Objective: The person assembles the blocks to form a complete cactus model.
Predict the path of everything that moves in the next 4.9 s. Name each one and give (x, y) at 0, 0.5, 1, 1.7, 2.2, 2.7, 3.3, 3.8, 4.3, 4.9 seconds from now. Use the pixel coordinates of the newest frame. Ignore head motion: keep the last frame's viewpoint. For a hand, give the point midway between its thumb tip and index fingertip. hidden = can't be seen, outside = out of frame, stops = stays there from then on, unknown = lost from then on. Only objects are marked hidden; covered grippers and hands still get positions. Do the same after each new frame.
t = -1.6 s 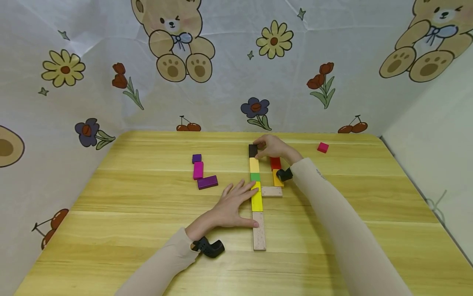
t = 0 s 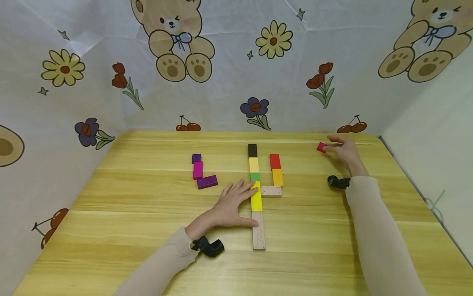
small pink square block: (321, 147) (322, 147) (323, 146) (293, 123) (259, 126) (254, 134) (252, 139) stops
right hand: (329, 141) (328, 145) (328, 145) (298, 122) (264, 125) (258, 133) stops

